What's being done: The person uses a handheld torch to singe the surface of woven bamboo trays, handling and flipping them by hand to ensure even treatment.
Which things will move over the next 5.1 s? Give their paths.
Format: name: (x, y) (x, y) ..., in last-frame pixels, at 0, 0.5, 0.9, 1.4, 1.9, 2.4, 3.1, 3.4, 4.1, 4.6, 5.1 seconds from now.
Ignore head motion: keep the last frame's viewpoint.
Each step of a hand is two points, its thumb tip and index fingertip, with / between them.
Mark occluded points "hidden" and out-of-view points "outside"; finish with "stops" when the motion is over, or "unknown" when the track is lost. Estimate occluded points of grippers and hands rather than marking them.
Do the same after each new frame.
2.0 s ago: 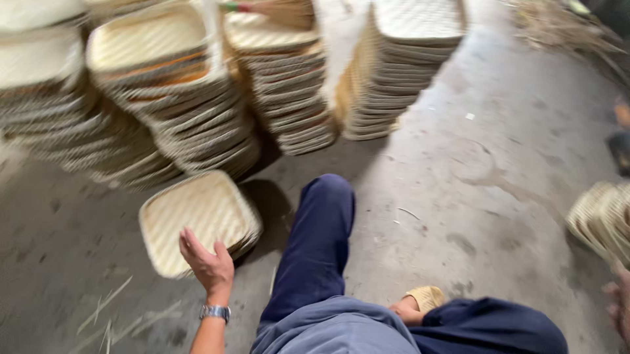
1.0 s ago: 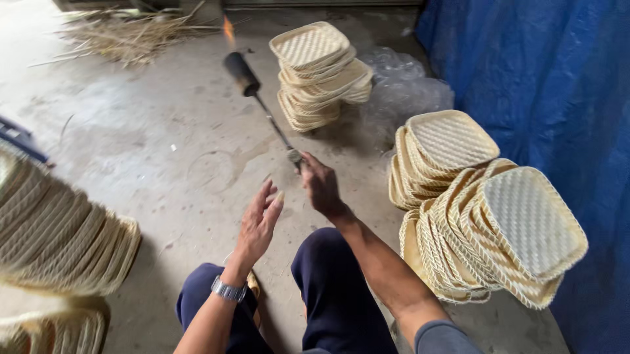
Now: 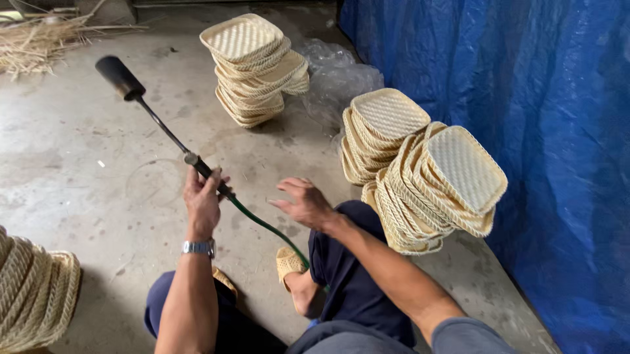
gas torch with green hose: (185, 151) (185, 151) (266, 149) (317, 112) (390, 92) (398, 97) (407, 102) (411, 105) (345, 87) (341, 88) (350, 97)
uneven stack of woven bamboo trays: (254, 77) (254, 77) (254, 77) (254, 77) (254, 77) (254, 77) (247, 68) (246, 72) (247, 162) (253, 185) (254, 186)
square woven bamboo tray: (241, 36) (241, 36) (241, 36) (241, 36) (241, 36) (241, 36) (227, 32) (221, 34) (212, 143) (225, 187) (228, 171)
left hand: (217, 172)/(209, 161) (221, 170)/(213, 162) (288, 171)/(282, 161) (320, 147)/(307, 135) (260, 140)/(251, 149) (263, 130)/(258, 123) (247, 132)/(243, 116) (255, 145)/(250, 131) (264, 234)/(260, 228) (280, 277)/(266, 255) (247, 259)/(240, 250)
right hand: (276, 204)/(279, 187) (389, 197)/(393, 185) (287, 204)/(294, 168) (321, 149)/(316, 144) (376, 125)/(378, 126) (402, 131)/(402, 134) unknown

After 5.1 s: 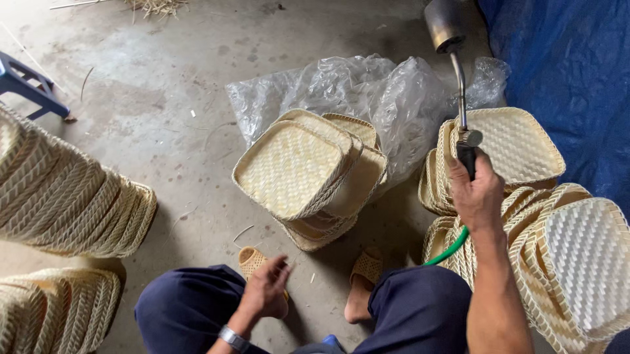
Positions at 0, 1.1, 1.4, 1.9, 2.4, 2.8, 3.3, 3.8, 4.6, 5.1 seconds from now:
gas torch with green hose: (465, 132) (381, 167) (367, 149) (329, 138) (301, 160) (287, 182) (306, 222) (360, 236) (395, 187) (368, 155)
left hand: (288, 270)/(284, 257) (214, 200)/(205, 188) (205, 202)/(197, 193) (211, 203)/(203, 194) (212, 206)/(203, 196) (212, 205)/(204, 197) (213, 204)/(205, 196) (215, 203)/(208, 195) stops
right hand: (453, 160)/(458, 162) (393, 185)/(418, 186) (377, 164)/(401, 162) (336, 154)/(364, 147) (314, 178)/(333, 165) (304, 199)/(326, 188) (330, 238)/(351, 224) (387, 259)/(409, 247) (408, 207)/(429, 200) (381, 171)/(408, 175)

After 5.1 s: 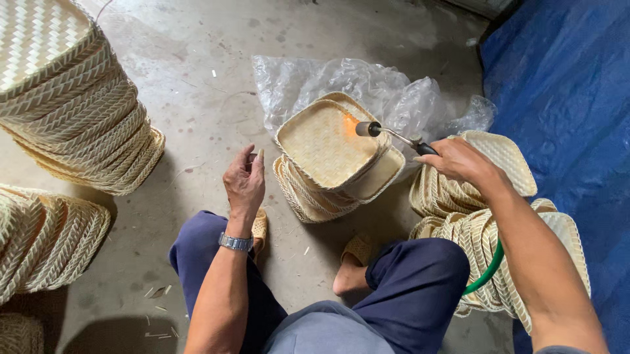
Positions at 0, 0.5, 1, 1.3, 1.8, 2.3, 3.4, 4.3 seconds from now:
gas torch with green hose: (408, 143) (338, 132) (364, 170) (412, 171) (356, 131) (398, 170) (393, 156) (445, 164)
left hand: (260, 155)/(254, 145) (253, 154)/(244, 144) (241, 156)/(234, 147) (246, 158)/(239, 149) (294, 186)/(294, 173) (301, 190)/(301, 180) (325, 212)/(331, 194) (325, 188)/(325, 184)
right hand: (419, 158)/(440, 168) (351, 145)/(370, 149) (384, 183)/(389, 176) (426, 190)/(432, 176) (361, 151)/(379, 149) (418, 187)/(426, 180) (402, 170)/(422, 171) (449, 183)/(454, 192)

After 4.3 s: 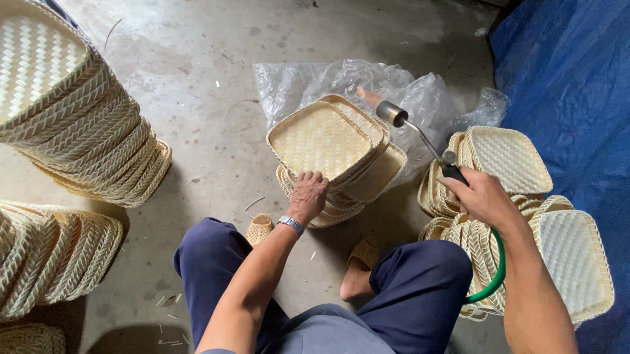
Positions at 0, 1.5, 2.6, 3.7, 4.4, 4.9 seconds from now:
gas torch with green hose: (439, 159) (370, 174) (371, 138) (324, 141) (299, 241) (322, 225)
square woven bamboo tray: (319, 143) (155, 147) (185, 147) (240, 209) (168, 161) (112, 147)
left hand: (324, 188)/(324, 184) (63, 221)/(64, 203) (134, 226)/(135, 210) (198, 192)/(201, 193) (108, 214)/(112, 200) (48, 227)/(55, 207)
right hand: (443, 179)/(450, 188) (391, 202)/(386, 200) (365, 178)/(369, 171) (332, 181)/(351, 179) (324, 261)/(322, 251) (347, 250)/(340, 240)

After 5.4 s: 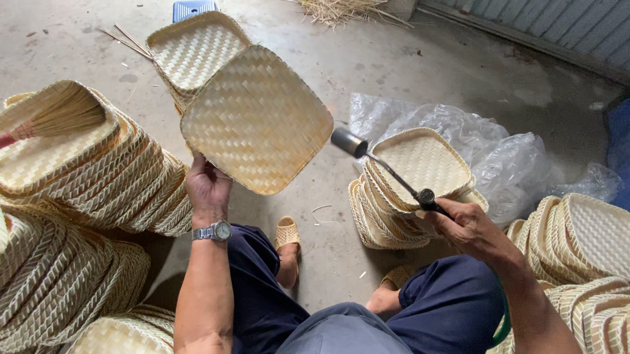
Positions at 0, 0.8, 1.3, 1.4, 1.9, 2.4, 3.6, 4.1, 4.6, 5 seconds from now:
gas torch with green hose: (414, 194) (390, 180) (411, 186) (408, 183) (430, 185) (434, 173) (430, 126) (452, 166) (360, 196) (381, 211)
square woven bamboo tray: (257, 120) (292, 150) (282, 147) (289, 153) (278, 158) (318, 156) (326, 191) (302, 170) (311, 168) (273, 144)
left hand: (192, 150)/(203, 137) (237, 143)/(249, 138) (225, 139)/(237, 137) (234, 143)/(247, 140) (219, 146)/(230, 139) (292, 175)/(297, 175) (277, 182)/(285, 178) (257, 185)/(261, 176) (271, 187)/(272, 175) (243, 177)/(241, 167)
right hand: (431, 215)/(423, 218) (412, 200)/(405, 206) (424, 206)/(418, 211) (423, 202)/(419, 211) (448, 201)/(446, 216) (437, 199)/(437, 205) (427, 154)/(430, 165) (456, 187)/(456, 198) (376, 212)/(376, 210) (397, 229)/(401, 227)

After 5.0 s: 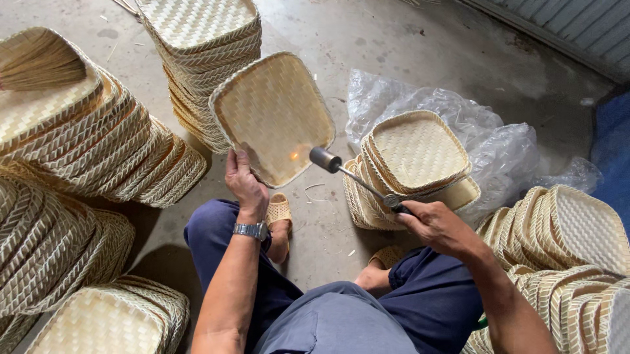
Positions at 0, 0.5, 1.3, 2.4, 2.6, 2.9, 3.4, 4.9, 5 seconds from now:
gas torch with green hose: (383, 198) (415, 149) (362, 149) hidden hidden hidden hidden hidden hidden
square woven bamboo tray: (273, 119) (280, 125) (305, 117) outside (70, 352) (77, 346) (66, 346) outside outside
short stack of woven bamboo trays: (110, 320) (110, 320) (110, 320) (110, 320) (110, 320) (110, 320) (110, 320) (72, 350) outside
left hand: (240, 152)/(238, 141) (233, 147)/(233, 137) (253, 142)/(256, 132) outside outside outside outside (194, 303)/(186, 296) (190, 307)/(182, 300)
right hand: (399, 217)/(402, 216) (424, 167)/(425, 182) (380, 169)/(374, 175) (322, 255)/(325, 261) (321, 261)/(324, 267) (320, 266)/(323, 272) (320, 274)/(324, 280) (310, 254)/(314, 259) (309, 252)/(313, 257)

